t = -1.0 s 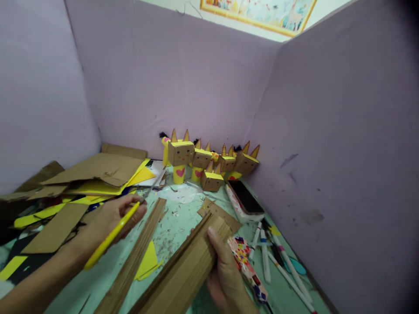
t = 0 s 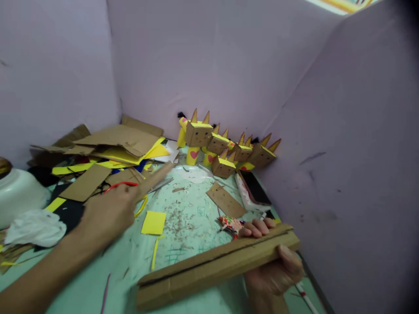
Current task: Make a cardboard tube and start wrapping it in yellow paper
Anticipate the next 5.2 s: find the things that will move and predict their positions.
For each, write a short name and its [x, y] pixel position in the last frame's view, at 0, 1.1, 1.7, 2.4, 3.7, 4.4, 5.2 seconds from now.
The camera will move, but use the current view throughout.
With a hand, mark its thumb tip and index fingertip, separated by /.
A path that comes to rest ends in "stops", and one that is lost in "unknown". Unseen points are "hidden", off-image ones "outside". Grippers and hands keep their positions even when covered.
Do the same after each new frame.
brown cardboard tube: [219, 266] [186, 275] [188, 281] [189, 206] [204, 231] [197, 211] [222, 206]
long narrow cardboard strip: [136, 192] [116, 199] stops
left hand: [135, 192]/[135, 196] [167, 281]/[187, 257] [158, 297]/[177, 272] [149, 267]/[151, 226] [196, 255]/[198, 231] [188, 237]/[187, 212] [183, 224]/[196, 233]
right hand: [283, 247]/[274, 229] [221, 291]/[205, 264] [233, 294]/[212, 270] [214, 260]/[225, 234] [236, 210]/[220, 196] [206, 223]/[198, 205] [217, 232]/[209, 198]

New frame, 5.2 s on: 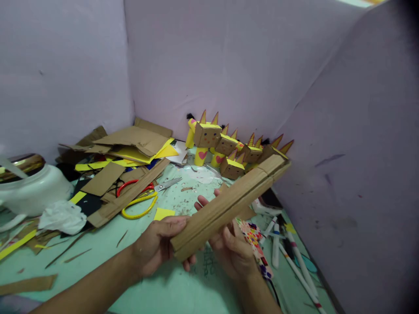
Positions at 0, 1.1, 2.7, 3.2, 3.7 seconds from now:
brown cardboard tube: [230, 205] [250, 203] [244, 204] [253, 210] [259, 212]
red and yellow handled scissors: [150, 192] [150, 192] [150, 191] [152, 184] [174, 219]
long narrow cardboard strip: [129, 194] [140, 188] [108, 186] stops
left hand: [192, 221]/[204, 231] [133, 196]/[141, 185] [153, 199]/[154, 188] [154, 191]/[153, 176] [175, 218]/[183, 204]
right hand: [225, 229]/[217, 197] [252, 210]/[237, 199] [246, 212]/[232, 203] [250, 230]/[241, 195] [251, 235]/[247, 202]

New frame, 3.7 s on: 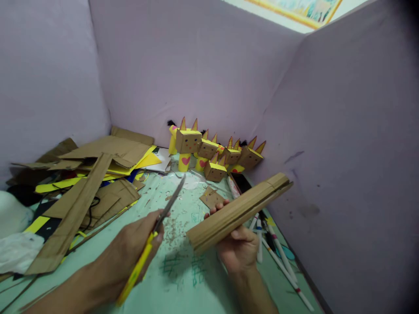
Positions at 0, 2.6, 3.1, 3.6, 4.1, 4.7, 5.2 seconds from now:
brown cardboard tube: [239, 213] [191, 217] [188, 224] [206, 229] [213, 232] [227, 245] [219, 241]
red and yellow handled scissors: [154, 234] [124, 213] stops
left hand: [158, 232]/[166, 215] [144, 204]/[137, 211] [136, 198]/[136, 201] [186, 241]/[193, 222] [202, 239]/[205, 209] unknown
right hand: [233, 237]/[228, 204] [255, 258]/[244, 234] [256, 258]/[241, 264] [230, 252]/[227, 265] [199, 281]/[224, 204] [204, 243]/[227, 231] [197, 256]/[230, 218]

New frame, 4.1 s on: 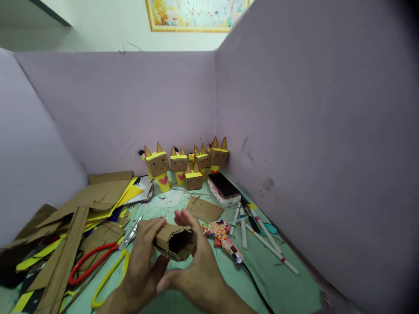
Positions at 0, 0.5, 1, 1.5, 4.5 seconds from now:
brown cardboard tube: [173, 241] [169, 248] [171, 247] [170, 244] [201, 229]
right hand: [150, 288]/[183, 212] [152, 254]/[165, 237] [145, 267]/[169, 225] [177, 276]/[174, 267] [260, 221]/[246, 217]

